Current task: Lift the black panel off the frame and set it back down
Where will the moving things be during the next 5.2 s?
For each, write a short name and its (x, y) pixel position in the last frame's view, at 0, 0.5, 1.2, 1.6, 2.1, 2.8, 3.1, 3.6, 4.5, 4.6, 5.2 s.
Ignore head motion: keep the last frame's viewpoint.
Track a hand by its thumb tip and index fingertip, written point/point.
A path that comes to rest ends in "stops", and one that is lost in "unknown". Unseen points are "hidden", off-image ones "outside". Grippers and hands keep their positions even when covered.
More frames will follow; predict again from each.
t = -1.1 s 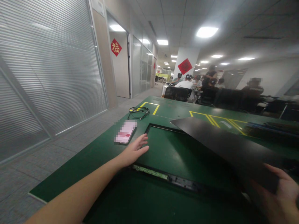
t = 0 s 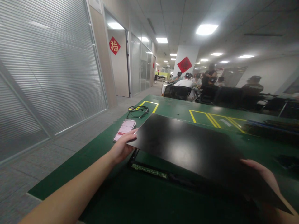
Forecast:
black flat panel: (194, 148) (176, 140) (180, 145) (181, 147) (181, 148) (182, 147) (182, 147) (183, 150) (183, 149) (183, 149) (182, 153)
left hand: (138, 136)/(143, 128) (135, 133)/(139, 125) (143, 140)/(146, 131) (144, 141)/(147, 132) (145, 141)/(148, 132) (145, 141)/(148, 134) (146, 143)/(148, 134) (147, 146)/(148, 136) (145, 142)/(145, 133) (145, 141)/(146, 132) (144, 148)/(144, 139)
right hand: (236, 162)/(235, 160) (227, 160)/(222, 151) (231, 158)/(229, 156) (232, 159)/(230, 158) (232, 159)/(229, 159) (230, 161)/(227, 160) stops

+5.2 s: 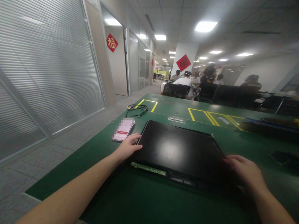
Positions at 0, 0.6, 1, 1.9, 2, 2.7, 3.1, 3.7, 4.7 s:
left hand: (143, 146)/(143, 137) (142, 147)/(143, 140) (144, 149)/(142, 140) (143, 155)/(146, 140) (141, 159)/(147, 145) (139, 162)/(149, 153) (139, 161)/(149, 155) (141, 148)/(144, 141) (135, 146)/(143, 142)
right hand: (229, 158)/(226, 159) (229, 158)/(226, 159) (228, 158)/(225, 159) (230, 158)/(226, 159) (229, 158)/(226, 159) (227, 158)/(221, 157) (227, 158)/(222, 157) (226, 161)/(220, 158) (228, 167)/(221, 160)

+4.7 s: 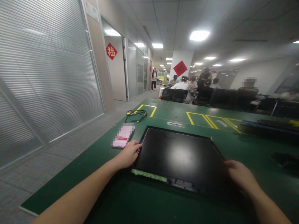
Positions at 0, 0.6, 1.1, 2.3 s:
left hand: (135, 152)/(143, 147) (136, 152)/(144, 143) (140, 148)/(143, 138) (145, 152)/(145, 140)

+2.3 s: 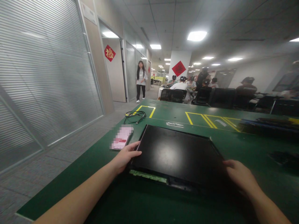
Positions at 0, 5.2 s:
black flat panel: (180, 154) (240, 150)
left hand: (143, 154)/(144, 141) (146, 159)/(149, 149)
right hand: (227, 168)/(221, 164) (253, 163)/(261, 160)

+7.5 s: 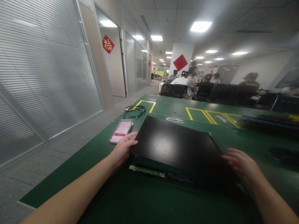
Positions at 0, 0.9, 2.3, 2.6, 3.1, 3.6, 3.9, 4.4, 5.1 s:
black flat panel: (178, 144) (179, 147) (180, 147) (180, 147) (179, 149) (179, 151) stops
left hand: (140, 143)/(142, 132) (141, 144)/(144, 136) (144, 144)/(144, 136) (144, 145)/(143, 136) (143, 148)/(142, 140) (142, 152)/(143, 143) (143, 151)/(143, 144) (142, 150)/(143, 142) (142, 159)/(146, 144)
right hand: (227, 152)/(227, 150) (224, 154)/(223, 152) (224, 154)/(221, 154) (223, 155)/(221, 155) (223, 155)/(221, 156) stops

